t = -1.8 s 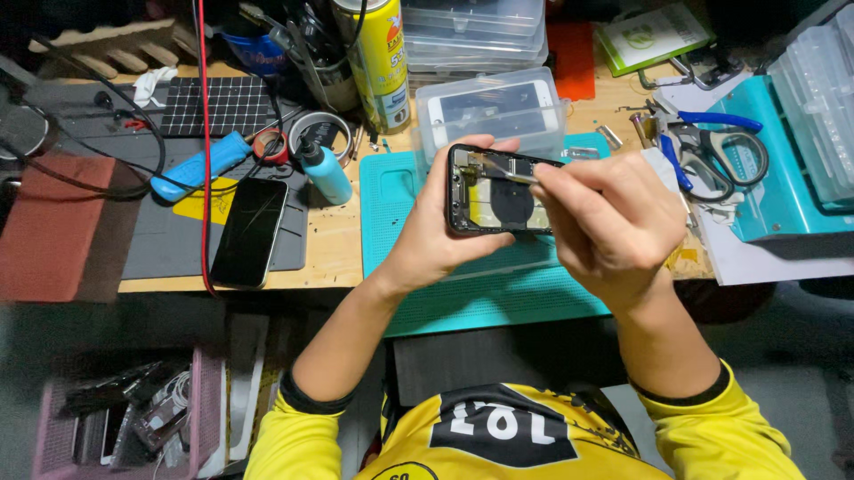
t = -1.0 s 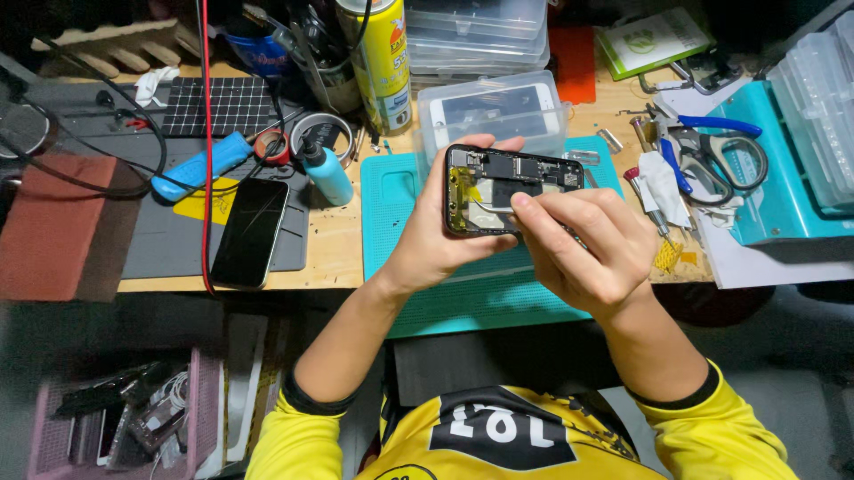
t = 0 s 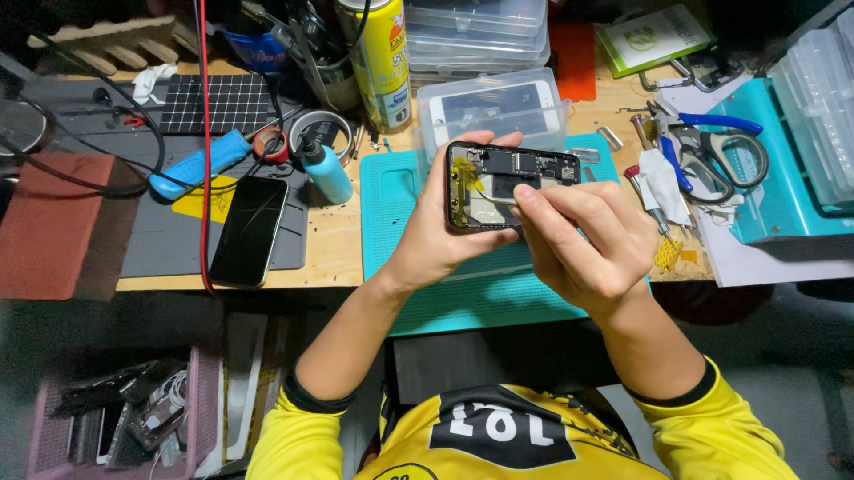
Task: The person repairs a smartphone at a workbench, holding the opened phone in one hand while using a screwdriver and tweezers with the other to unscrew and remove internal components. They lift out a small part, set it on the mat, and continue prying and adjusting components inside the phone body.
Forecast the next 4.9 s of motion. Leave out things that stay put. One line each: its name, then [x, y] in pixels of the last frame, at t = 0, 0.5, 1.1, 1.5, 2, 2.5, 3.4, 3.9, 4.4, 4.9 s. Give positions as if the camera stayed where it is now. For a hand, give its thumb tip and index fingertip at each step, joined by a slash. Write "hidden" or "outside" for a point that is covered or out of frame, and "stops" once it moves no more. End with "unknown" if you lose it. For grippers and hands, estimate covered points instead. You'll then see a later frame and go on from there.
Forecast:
metal tweezers: [504, 200] [499, 204] [491, 212] [488, 215] [486, 216] [483, 219] [483, 219] [487, 215] [483, 217] [490, 207]
right hand: [537, 200]/[526, 187] [527, 205]/[515, 193] [518, 214]/[508, 197] [514, 215]/[504, 199] [510, 220]/[502, 204] [503, 223]/[497, 206] [493, 226]/[495, 208] [495, 223]/[500, 201] [492, 226]/[497, 205] [502, 213]/[506, 194]

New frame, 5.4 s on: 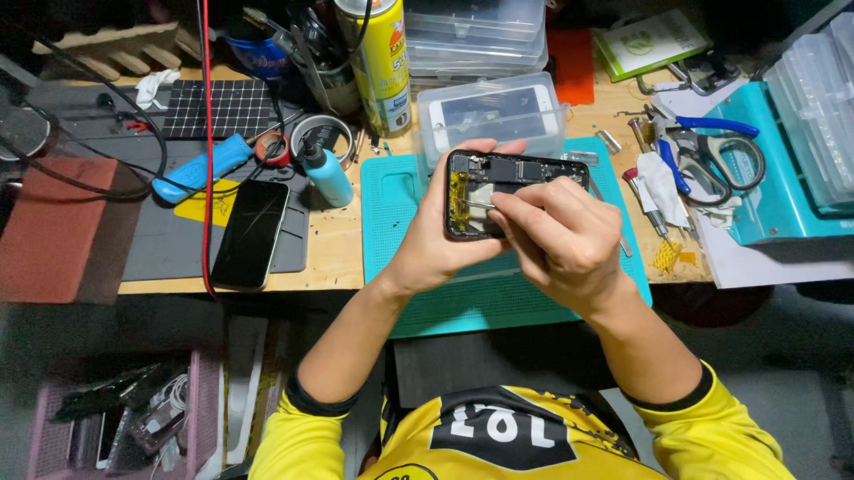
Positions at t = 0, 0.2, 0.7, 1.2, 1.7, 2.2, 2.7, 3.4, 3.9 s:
opened black smartphone body: [511, 185] [512, 184] [506, 186] [502, 193] [506, 192] [510, 190] [499, 186] [497, 188] [492, 184]
metal tweezers: [486, 205] [486, 204] [485, 223] [514, 187] [512, 186] [491, 224] [484, 217] [480, 214] [478, 210]
small phone component with yellow tape: [459, 197] [460, 200] [449, 191] [451, 196] [453, 193] [456, 191] [450, 188] [450, 187] [446, 181]
right hand: [499, 213]/[501, 197] [498, 212]/[503, 198] [499, 229]/[501, 211] [522, 195]/[525, 175] [528, 196]/[527, 175] [499, 231]/[507, 216] [495, 225]/[501, 213] [499, 223]/[498, 209] [495, 218]/[492, 201]

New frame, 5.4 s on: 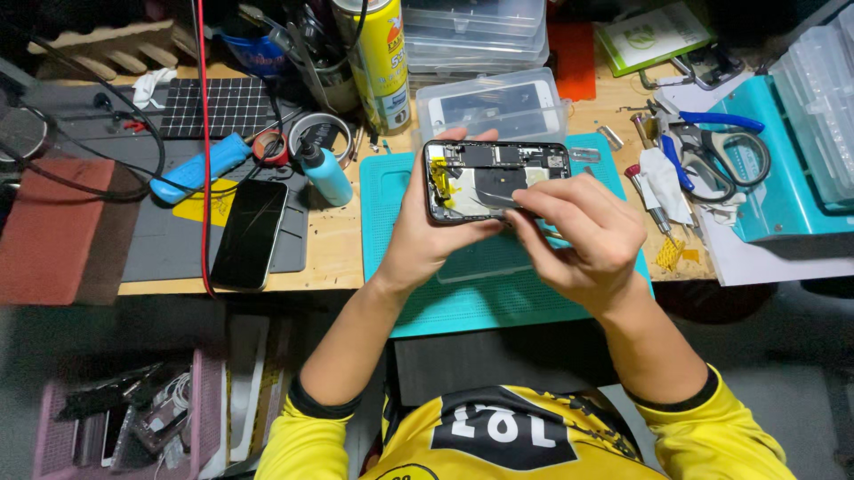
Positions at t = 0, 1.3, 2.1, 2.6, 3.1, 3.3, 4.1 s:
opened black smartphone body: [498, 181] [497, 172] [503, 167] stops
metal tweezers: [504, 200] [524, 221] [518, 215] [526, 198] [529, 199] [529, 200] [512, 216]
small phone component with yellow tape: [440, 181] [444, 171] [453, 174] stops
left hand: [497, 229]/[464, 130] [476, 205]/[471, 177] [488, 214]/[482, 181] [487, 212]/[482, 178] [481, 209]/[487, 188] [481, 207]/[489, 188] [479, 202]/[490, 195]
right hand: [512, 209]/[521, 194] [483, 214]/[485, 194] [484, 203]/[487, 185] [497, 191]/[497, 178] [498, 189]/[502, 177] [499, 189]/[503, 178] [487, 194]/[491, 183]

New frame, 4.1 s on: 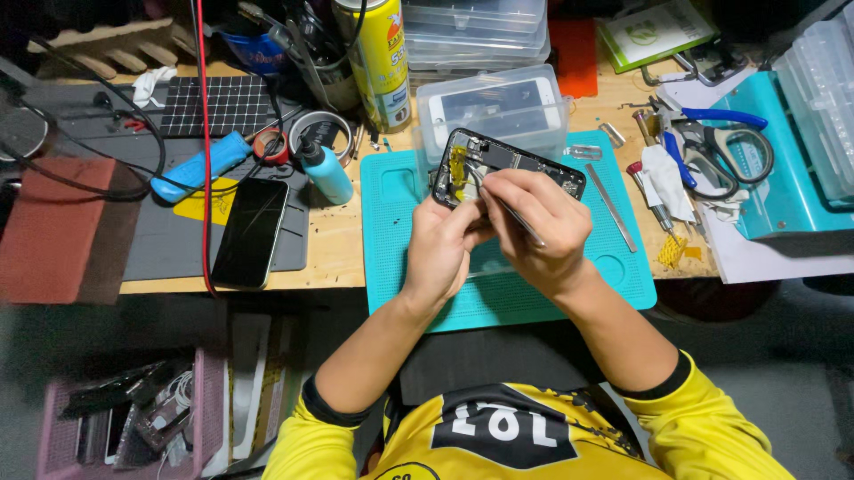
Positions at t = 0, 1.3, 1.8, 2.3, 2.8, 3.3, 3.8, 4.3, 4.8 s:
opened black smartphone body: [502, 163] [490, 178] [491, 174] [482, 179] [481, 182] [480, 183] [458, 190] [461, 213] [461, 232]
metal tweezers: [512, 213] [537, 205] [531, 209] [524, 207] [523, 205] [564, 194] [594, 173] [604, 163] [586, 173]
small phone component with yellow tape: [458, 168] [453, 172] [458, 172] [465, 171] [472, 169] [500, 157] [529, 148] [523, 160] [505, 180]
left hand: [479, 199]/[491, 192] [477, 205]/[486, 186] [480, 206]/[490, 191] [488, 208]/[497, 191] [486, 207]/[493, 185] [463, 197]/[468, 175] [433, 208]/[410, 152] [428, 219]/[414, 174] [437, 206]/[408, 159]
right hand: [488, 191]/[491, 180] [501, 190]/[507, 176] [499, 196]/[503, 186] [491, 189]/[497, 176] [494, 186]/[500, 177] [520, 180]/[525, 174] [554, 162]/[555, 155] [563, 165]/[561, 160] [552, 183]/[549, 174]

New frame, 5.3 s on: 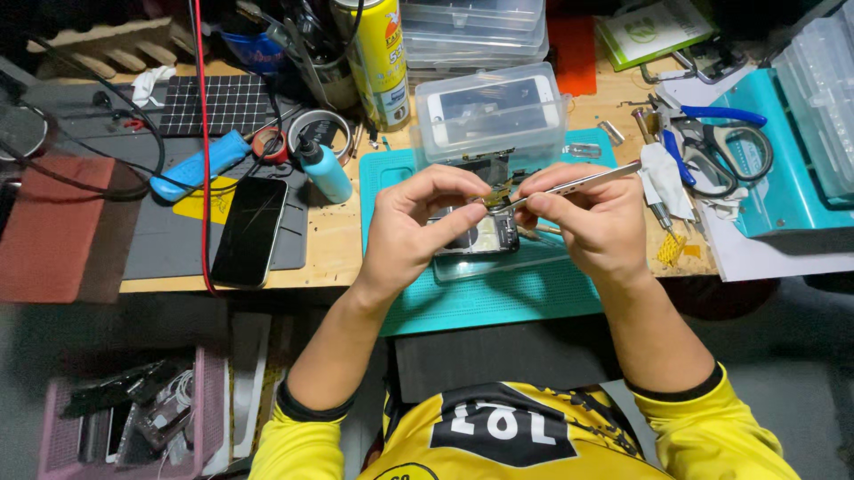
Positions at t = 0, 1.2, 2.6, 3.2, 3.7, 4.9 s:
opened black smartphone body: [470, 233] [470, 233] [470, 233] [470, 233] [470, 233] [492, 173]
metal tweezers: [571, 185] [559, 193] [606, 151] [675, 149] [542, 192] [607, 152]
small phone component with yellow tape: [496, 197] [489, 196] [517, 178] hidden hidden hidden
left hand: [479, 213]/[480, 192] [473, 207]/[475, 197] [488, 194]/[493, 180] [543, 205]/[539, 205] [422, 184]/[404, 165] [398, 147]/[420, 128]
right hand: [538, 200]/[534, 193] [507, 209]/[507, 195] [556, 152]/[558, 130] [621, 145]/[623, 128] [528, 203]/[530, 192] [562, 172]/[563, 144]

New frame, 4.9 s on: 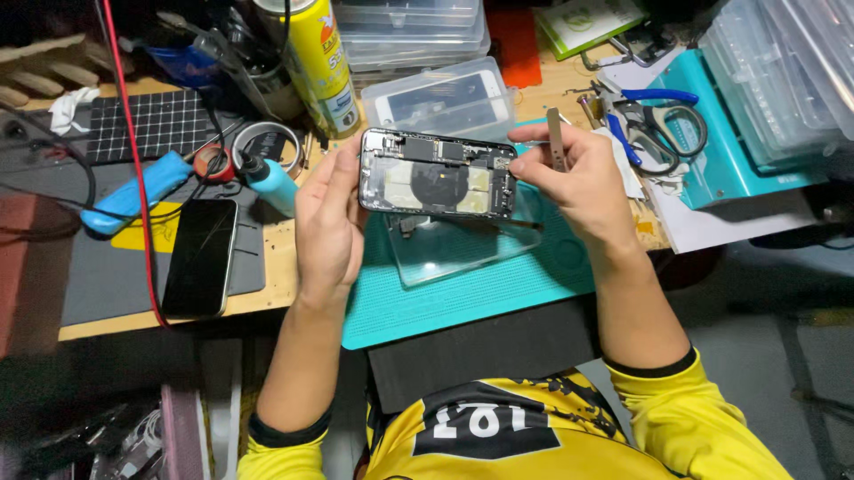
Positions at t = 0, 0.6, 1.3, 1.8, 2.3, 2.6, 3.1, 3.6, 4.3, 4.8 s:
opened black smartphone body: [438, 175] [359, 197] [379, 216] [402, 220] [407, 221] [401, 221] [407, 223] [426, 209] [392, 210] [366, 213]
metal tweezers: [555, 141] [552, 131] [536, 159] [516, 157] [516, 158] [515, 163] [500, 180] [556, 149] [546, 173] [539, 189]
precision screwdriver: [512, 223] [512, 223] [512, 223] [512, 223] [512, 223] [512, 223] [512, 223] [512, 223] [512, 223] [454, 222]
left hand: [347, 154]/[369, 133] [418, 195]/[409, 154] [433, 210]/[438, 180] [450, 220]/[455, 202] [450, 220]/[456, 208] [447, 218]/[455, 198] [446, 218]/[451, 200] [411, 185]/[416, 168] [354, 169]/[372, 166] [326, 178]/[342, 165]
right hand: [514, 165]/[513, 136] [530, 144]/[516, 138] [506, 177]/[521, 155] [485, 171]/[491, 150] [485, 168]/[489, 151] [482, 172]/[489, 156] [469, 188]/[477, 170] [546, 170]/[566, 167] [494, 213]/[496, 202] [460, 223]/[470, 216]

